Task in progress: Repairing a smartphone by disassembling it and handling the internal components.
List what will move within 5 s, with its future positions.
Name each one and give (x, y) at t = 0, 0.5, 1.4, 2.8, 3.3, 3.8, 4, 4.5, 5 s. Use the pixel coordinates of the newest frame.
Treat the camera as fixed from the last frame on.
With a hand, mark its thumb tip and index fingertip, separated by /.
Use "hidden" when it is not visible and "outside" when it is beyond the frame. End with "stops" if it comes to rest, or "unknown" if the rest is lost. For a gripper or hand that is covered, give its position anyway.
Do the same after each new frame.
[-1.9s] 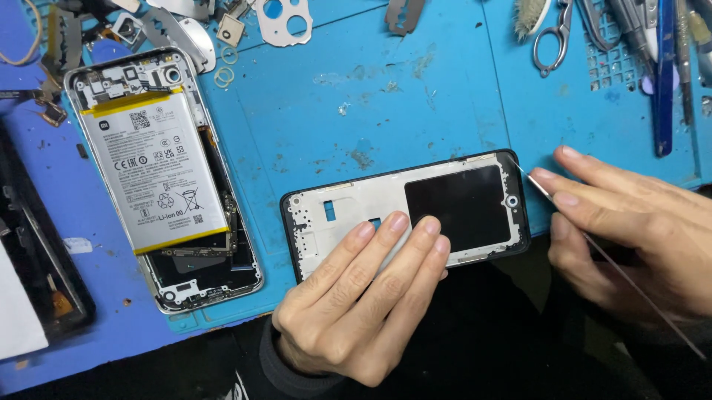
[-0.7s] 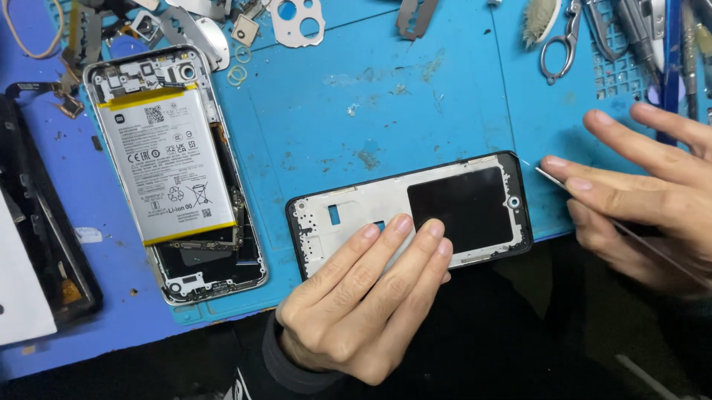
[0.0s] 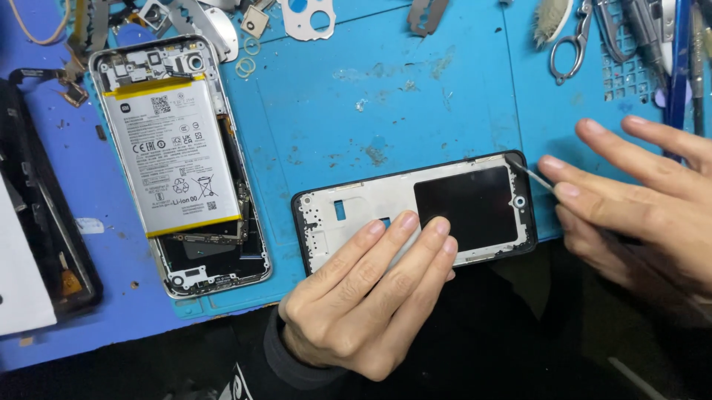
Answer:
black and silver phone midframe: (414, 218) (413, 222) (413, 223) (417, 228) (420, 236) (417, 240) (418, 235) (417, 227) (413, 222)
metal scalpel: (594, 229) (581, 224) (580, 219) (541, 218) (524, 226) (550, 228) (534, 238) (537, 233) (578, 227)
left hand: (428, 267)/(442, 238) (426, 270)/(443, 241) (423, 275)/(440, 245) (439, 274)/(444, 255) (437, 281)/(445, 265) (430, 290)/(440, 263) (434, 284)/(444, 258) (428, 279)/(444, 250) (416, 270)/(439, 244)
right hand: (562, 208)/(565, 180) (557, 213)/(551, 182) (549, 211)/(547, 182) (524, 202)/(524, 181) (512, 217)/(509, 191) (532, 216)/(528, 195) (517, 210)/(512, 191) (516, 216)/(508, 190) (558, 212)/(553, 183)

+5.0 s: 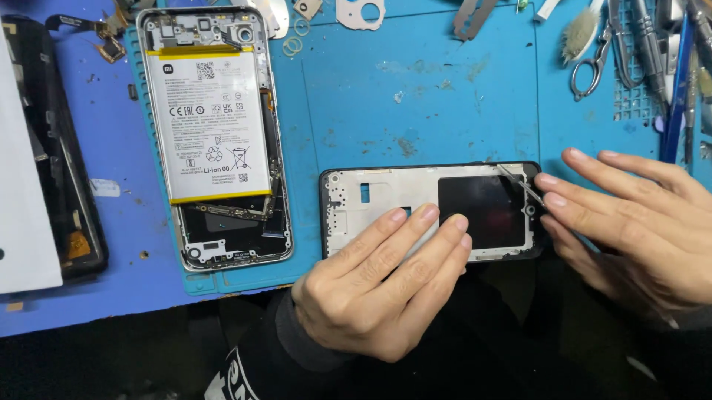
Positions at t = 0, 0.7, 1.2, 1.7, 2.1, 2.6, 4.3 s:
metal scalpel: (572, 232) (555, 239) (534, 246) (604, 190) (575, 224) (554, 218) (536, 212)
left hand: (432, 261)/(455, 237) (439, 268)/(452, 242) (437, 275)/(445, 247) (435, 272)/(446, 248) stops
right hand: (552, 219)/(553, 190) (527, 222)/(524, 196) (516, 227)/(517, 204) (641, 234)/(613, 189) (599, 251)/(585, 217) (580, 247)/(557, 219) (579, 235)/(543, 214)

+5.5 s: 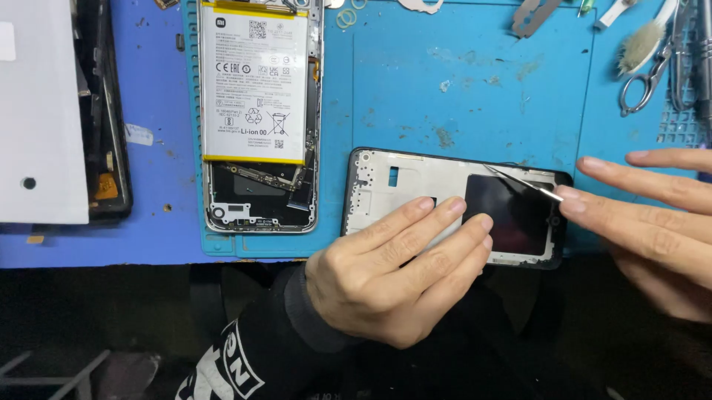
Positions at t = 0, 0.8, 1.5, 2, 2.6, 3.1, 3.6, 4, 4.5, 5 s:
metal scalpel: (561, 200) (564, 207) (564, 205) (522, 193) (499, 190) (534, 203) (535, 201) (519, 197) (517, 209) (513, 205)
right hand: (612, 231)/(574, 206) (605, 237)/(573, 211) (611, 230)/(571, 210) (578, 235)/(530, 200) (557, 226)/(510, 198) (581, 248)/(543, 214) (588, 247)/(543, 211) (566, 229)/(528, 201) (574, 265)/(528, 222) (572, 269)/(516, 217)

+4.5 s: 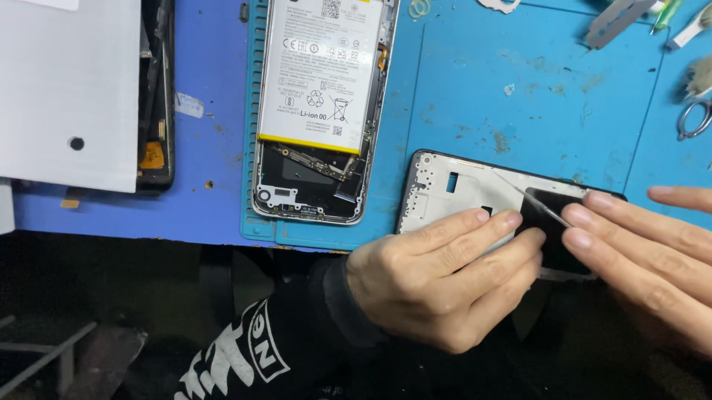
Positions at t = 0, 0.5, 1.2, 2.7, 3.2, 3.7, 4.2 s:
black and silver phone midframe: (511, 217) (509, 215) (509, 215) (526, 224) (535, 222) stops
left hand: (511, 277)/(527, 248) (514, 274)/(529, 245) (514, 276)/(529, 247) (533, 289)/(543, 245) (533, 285)/(549, 246) (534, 284)/(548, 250) (540, 282)/(552, 249)
right hand: (615, 282)/(575, 236) (610, 286)/(561, 229) (605, 278)/(565, 226) (603, 295)/(555, 243) (606, 296)/(562, 243) (613, 291)/(566, 241) (616, 283)/(562, 237)

